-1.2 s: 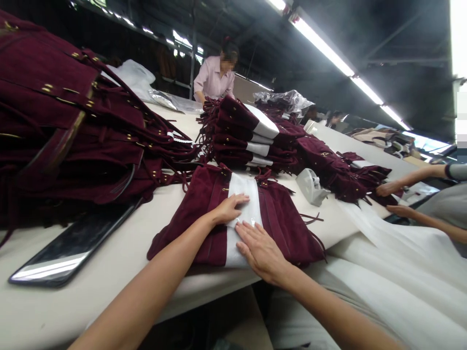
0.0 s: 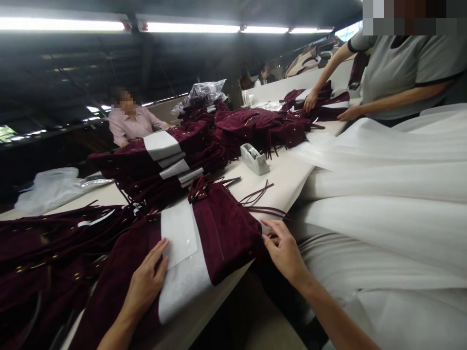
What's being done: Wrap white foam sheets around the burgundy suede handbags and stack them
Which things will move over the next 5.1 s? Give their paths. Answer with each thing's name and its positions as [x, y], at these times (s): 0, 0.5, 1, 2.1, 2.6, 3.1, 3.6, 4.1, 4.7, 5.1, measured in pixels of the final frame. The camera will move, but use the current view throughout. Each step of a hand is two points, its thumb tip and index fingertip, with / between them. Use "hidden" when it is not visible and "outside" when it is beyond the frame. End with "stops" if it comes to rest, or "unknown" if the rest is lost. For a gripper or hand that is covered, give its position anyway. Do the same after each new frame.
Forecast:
burgundy suede handbag with white foam band: [181, 251] [177, 253] [174, 260] [172, 264] [149, 272] [59, 272] [150, 303] [161, 301] [163, 298] [161, 295]
left hand: [169, 256]/[169, 240] [172, 269]/[171, 246] [216, 316]/[198, 266] [83, 336]/[90, 316] [171, 329]/[123, 286] [67, 291]/[100, 267] [142, 345]/[158, 338] unknown
right hand: [263, 233]/[259, 220] [259, 226]/[254, 228] [237, 219]/[233, 224] unknown

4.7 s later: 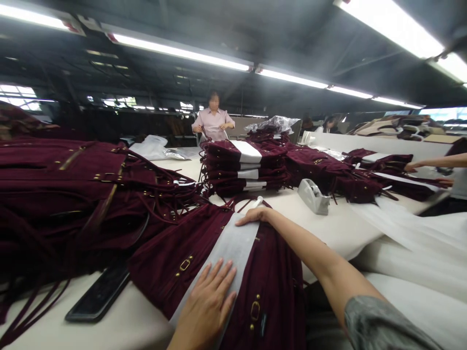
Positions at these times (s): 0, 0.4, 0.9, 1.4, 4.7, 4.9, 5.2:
burgundy suede handbag with white foam band: [225, 270] [227, 267] [232, 265] [232, 266] [242, 147] stops
left hand: [233, 293]/[240, 268] [220, 293]/[227, 270] [225, 286]/[225, 262] [225, 291]/[224, 266] [212, 145]/[207, 147] [208, 144]/[202, 142] [209, 150]/[209, 144]
right hand: [236, 225]/[242, 227] [238, 214]/[241, 221] [236, 217]/[241, 215] [223, 240]/[225, 223] [272, 146]/[272, 146] [274, 144]/[279, 143] [271, 151]/[271, 147]

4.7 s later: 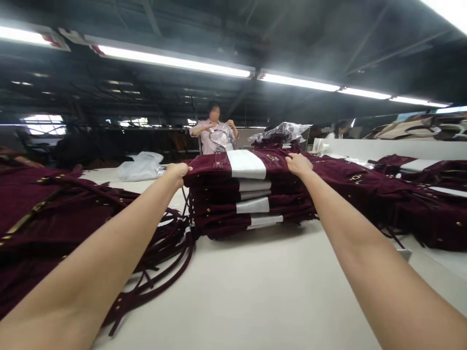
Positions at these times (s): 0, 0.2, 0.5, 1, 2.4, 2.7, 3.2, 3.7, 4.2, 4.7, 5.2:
burgundy suede handbag with gold buckles: [33, 204] [33, 204] [33, 204] [33, 204] [33, 204] [33, 204] [33, 204] [33, 204] hidden outside hidden
left hand: [198, 164]/[191, 167] [192, 163]/[185, 161] [185, 175]/[189, 164] outside/[203, 340] [221, 323]/[217, 327] [222, 325]/[220, 327] [222, 323]/[219, 325] [194, 338]/[201, 339] outside unknown
right hand: [287, 159]/[287, 159] [290, 157]/[296, 155] [288, 169]/[287, 162] [265, 261]/[267, 255] [252, 223]/[255, 215] [250, 224]/[252, 216] unknown

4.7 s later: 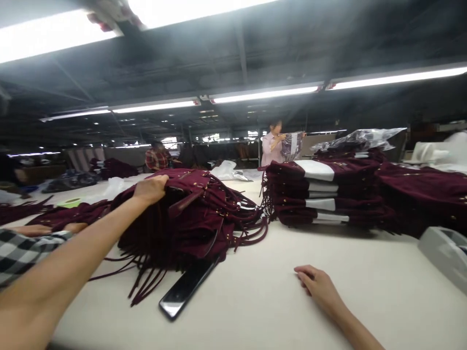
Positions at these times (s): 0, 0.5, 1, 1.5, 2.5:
burgundy suede handbag with gold buckles: [171, 190] [224, 222] [266, 336] [265, 345] [291, 297]
left hand: [167, 185]/[171, 182] [303, 208]/[298, 200] [323, 322]/[327, 309] [211, 287]/[201, 277] [226, 289]/[216, 282]
right hand: [299, 273]/[294, 272] [326, 269]/[322, 271] outside outside [460, 349]/[447, 328]

